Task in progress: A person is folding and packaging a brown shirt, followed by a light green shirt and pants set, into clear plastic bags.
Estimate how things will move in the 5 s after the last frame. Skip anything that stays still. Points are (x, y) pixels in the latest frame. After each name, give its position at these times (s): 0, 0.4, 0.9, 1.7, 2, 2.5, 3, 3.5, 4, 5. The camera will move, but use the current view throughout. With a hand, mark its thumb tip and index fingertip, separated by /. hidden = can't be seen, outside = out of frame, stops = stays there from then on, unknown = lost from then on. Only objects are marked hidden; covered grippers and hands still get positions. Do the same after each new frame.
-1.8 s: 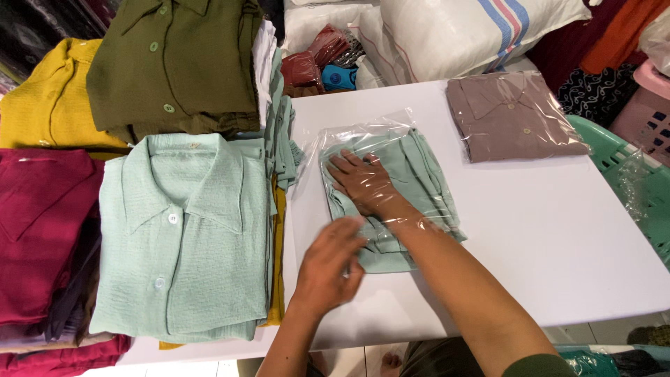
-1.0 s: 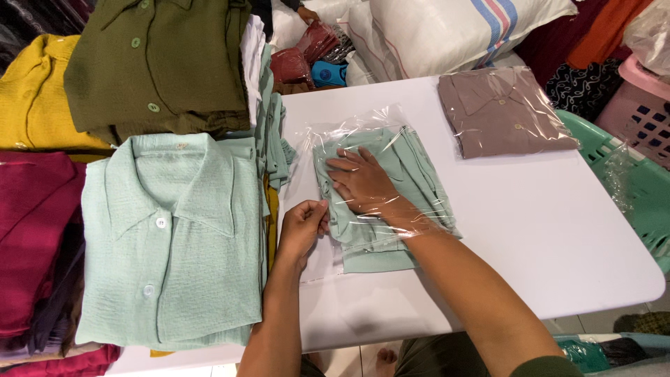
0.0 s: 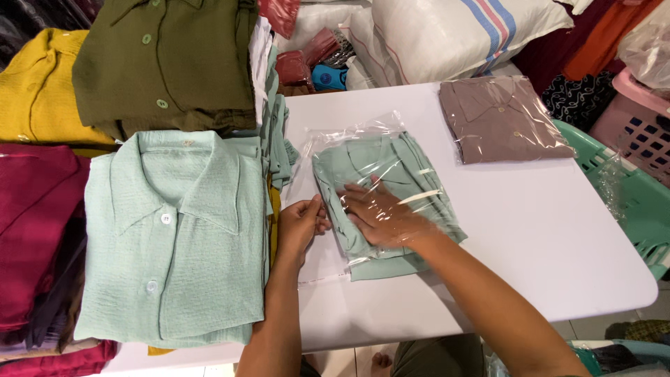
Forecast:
folded light green shirt and pants set: (385, 204) (383, 205) (383, 206) (370, 199) (372, 217) (372, 217) (369, 218) (368, 218) (371, 217) (374, 216)
clear plastic bag: (381, 192) (380, 194) (379, 197) (369, 189) (369, 201) (371, 200) (370, 200) (369, 205) stops
right hand: (349, 217)/(338, 206) (336, 239)/(327, 210) (388, 217)/(408, 188) (390, 197)/(381, 157) (384, 222)/(384, 167) (381, 192)/(393, 149) (408, 164)/(384, 147) (373, 197)/(396, 158) (377, 200)/(378, 164) (353, 280)/(330, 248)

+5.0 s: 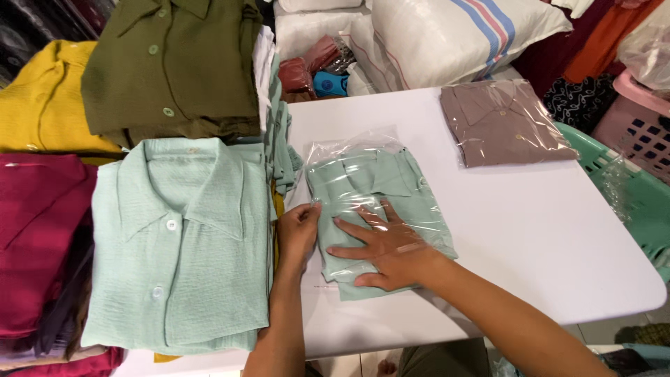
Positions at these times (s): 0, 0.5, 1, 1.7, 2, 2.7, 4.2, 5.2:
folded light green shirt and pants set: (377, 220) (375, 206) (364, 194) (368, 197) (375, 193) (379, 195) (371, 192) (370, 193)
clear plastic bag: (375, 212) (375, 206) (365, 199) (368, 200) (374, 199) (378, 196) (376, 186) (374, 192)
left hand: (318, 204)/(323, 207) (336, 215)/(326, 234) (336, 211)/(332, 223) (367, 235)/(329, 207) (366, 255)/(360, 214) (413, 263)/(417, 245) (425, 176)/(415, 159) (418, 187)/(406, 161)
right hand: (357, 285)/(333, 252) (371, 255)/(349, 229) (373, 234)/(349, 214) (394, 245)/(384, 215) (393, 248)/(393, 213) (452, 232)/(443, 218) (450, 227)/(446, 220) (444, 226)/(443, 219)

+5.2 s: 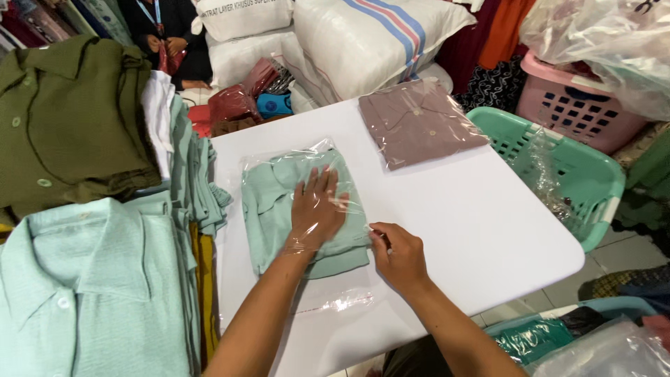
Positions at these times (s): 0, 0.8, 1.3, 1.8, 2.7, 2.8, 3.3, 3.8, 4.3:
folded light green shirt and pants set: (304, 213) (303, 197) (303, 196) (304, 200) (308, 193) (308, 193) (305, 187) (301, 196) (300, 196)
clear plastic bag: (304, 212) (305, 204) (305, 201) (307, 205) (310, 198) (309, 199) (308, 197) (304, 202) (302, 201)
left hand: (348, 198)/(335, 174) (348, 224)/(345, 186) (316, 250)/(318, 221) (264, 254)/(259, 243) (261, 251)/(262, 247) (261, 251)/(261, 246) (260, 254)/(260, 252) (264, 261)/(255, 235) (289, 261)/(270, 229)
right hand: (373, 233)/(371, 227) (381, 232)/(376, 227) (382, 232)/(379, 227) (334, 280)/(335, 272) (295, 250)/(276, 219) (295, 251)/(278, 220) (280, 228)/(268, 205) (310, 244)/(302, 209) (314, 244)/(303, 201)

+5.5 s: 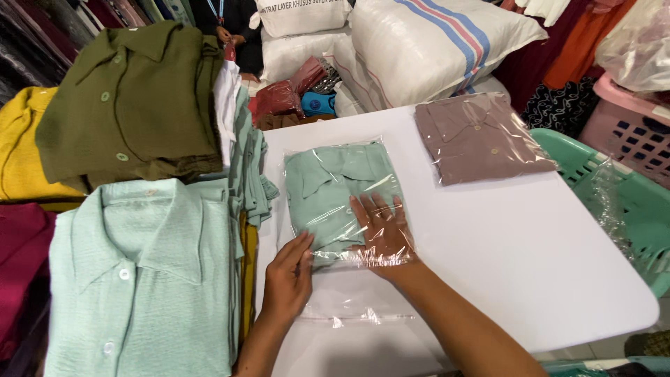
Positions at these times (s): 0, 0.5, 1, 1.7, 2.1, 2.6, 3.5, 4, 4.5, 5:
folded light green shirt and pants set: (345, 202) (362, 206) (368, 209) (363, 209) (360, 202) (360, 206) stops
clear plastic bag: (348, 207) (363, 211) (369, 213) (365, 215) (362, 213) (362, 214) (363, 211) (359, 213) stops
left hand: (308, 255)/(313, 236) (318, 263)/(320, 241) (328, 270)/(327, 244) (305, 224)/(305, 245) (298, 231)/(304, 243) (315, 227)/(304, 244) (316, 229)/(305, 242) (311, 229)/(307, 242) (308, 224)/(306, 229) (272, 216)/(287, 223)
right hand: (347, 249)/(353, 198) (351, 260)/(360, 209) (355, 254)/(378, 200) (354, 262)/(347, 219) (351, 245)/(345, 207) (378, 294)/(372, 242) (389, 208)/(388, 180) (358, 223)/(354, 191) (325, 180)/(339, 177) (317, 164)/(333, 169)

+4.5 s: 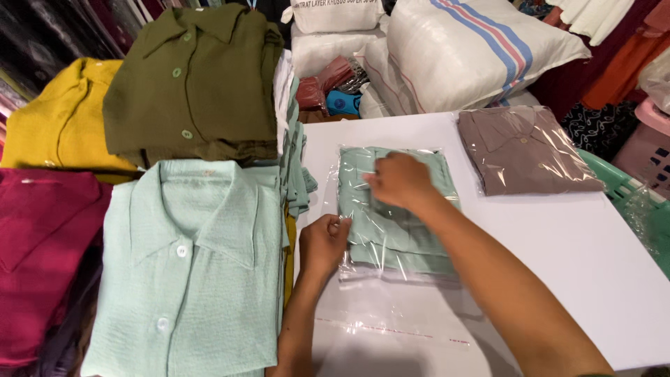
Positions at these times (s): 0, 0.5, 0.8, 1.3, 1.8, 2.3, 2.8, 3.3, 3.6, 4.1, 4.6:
folded light green shirt and pants set: (398, 212) (394, 210) (383, 173) (395, 223) (397, 222) (397, 212) (397, 203) (394, 202) (394, 203) (391, 200) (391, 197)
clear plastic bag: (398, 217) (394, 216) (385, 181) (396, 228) (399, 228) (397, 217) (398, 211) (395, 210) stops
thin adhesive backing strip: hidden hidden hidden (398, 297) (411, 301) (413, 286) (424, 278) (418, 278) (416, 278) (412, 280) (408, 278)
left hand: (347, 222)/(342, 227) (313, 210)/(325, 219) (317, 202)/(330, 213) (349, 222)/(342, 229) (354, 230)/(341, 228) (363, 278)/(368, 232) (379, 262)/(379, 241) (369, 256)/(376, 247) (370, 259)/(376, 246) (366, 249)/(374, 239) (363, 233)/(366, 233)
right hand: (367, 180)/(379, 179) (359, 163)/(373, 169) (398, 114)/(393, 120) (441, 193)/(440, 195) (446, 215)/(454, 191) (446, 243)/(456, 214) (433, 264)/(435, 231) (436, 256)/(437, 247) (436, 260)/(433, 244) (436, 242)/(437, 236) (438, 243)/(433, 235)

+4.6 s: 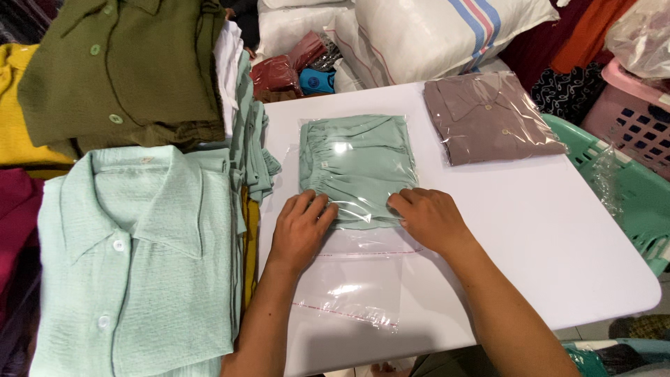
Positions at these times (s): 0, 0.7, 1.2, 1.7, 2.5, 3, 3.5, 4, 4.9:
clear plastic bag: (358, 183) (363, 188) (365, 187) (369, 176) stops
thin adhesive backing strip: (366, 253) (369, 253) (369, 253) (369, 253) (391, 240) (392, 241) (391, 241) (342, 236) (382, 251)
left hand: (329, 212)/(331, 211) (298, 208)/(296, 219) (318, 237)/(318, 242) (317, 232)/(320, 236) (321, 244)/(321, 245) (320, 242)/(322, 241) (320, 243)/(320, 243) (312, 242)/(312, 244) (306, 238)/(307, 246)
right hand: (406, 215)/(401, 208) (398, 187)/(402, 186) (362, 221)/(354, 175) (348, 241)/(332, 185) (321, 251)/(322, 253) (321, 250)/(322, 252) (326, 252)/(333, 252) (344, 239)/(348, 240) (383, 273)/(391, 273)

